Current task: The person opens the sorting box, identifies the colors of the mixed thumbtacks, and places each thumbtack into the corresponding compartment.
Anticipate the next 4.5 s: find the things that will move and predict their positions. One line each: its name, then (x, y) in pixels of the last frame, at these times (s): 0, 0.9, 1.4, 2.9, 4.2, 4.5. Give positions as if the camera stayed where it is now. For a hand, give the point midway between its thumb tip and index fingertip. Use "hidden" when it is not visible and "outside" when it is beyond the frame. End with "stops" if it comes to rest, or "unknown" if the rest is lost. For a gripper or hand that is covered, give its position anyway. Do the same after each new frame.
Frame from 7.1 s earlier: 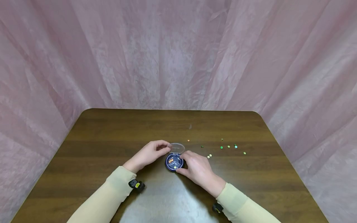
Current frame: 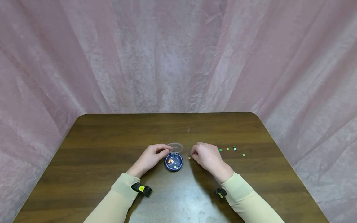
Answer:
orange thumbtack: (189, 158) (186, 152) (184, 148) (196, 139) hidden hidden
right hand: (192, 155) (191, 157) (183, 148) (195, 141) (172, 158) (171, 159)

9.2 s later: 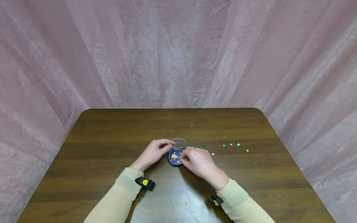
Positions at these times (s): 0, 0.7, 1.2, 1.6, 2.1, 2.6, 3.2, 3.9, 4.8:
pale mint thumbtack: (213, 154) (213, 154) (213, 154) (213, 154) (212, 154) (206, 155) (197, 157) (193, 158) (203, 152)
right hand: (181, 159) (180, 160) (202, 152) (214, 153) (212, 155) (213, 154) (197, 156) (193, 159) (203, 155)

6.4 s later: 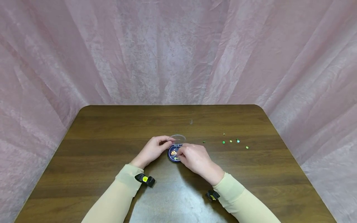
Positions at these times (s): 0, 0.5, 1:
right hand: (179, 155) (217, 143) unknown

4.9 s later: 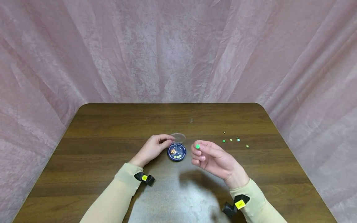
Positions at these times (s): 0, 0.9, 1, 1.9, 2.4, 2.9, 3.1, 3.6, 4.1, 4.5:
bright green thumbtack: (197, 146) (185, 147) (183, 147) (181, 149) stops
right hand: (197, 149) (185, 148) (184, 147) (182, 149) (194, 148) (218, 141) (220, 141) (223, 143) stops

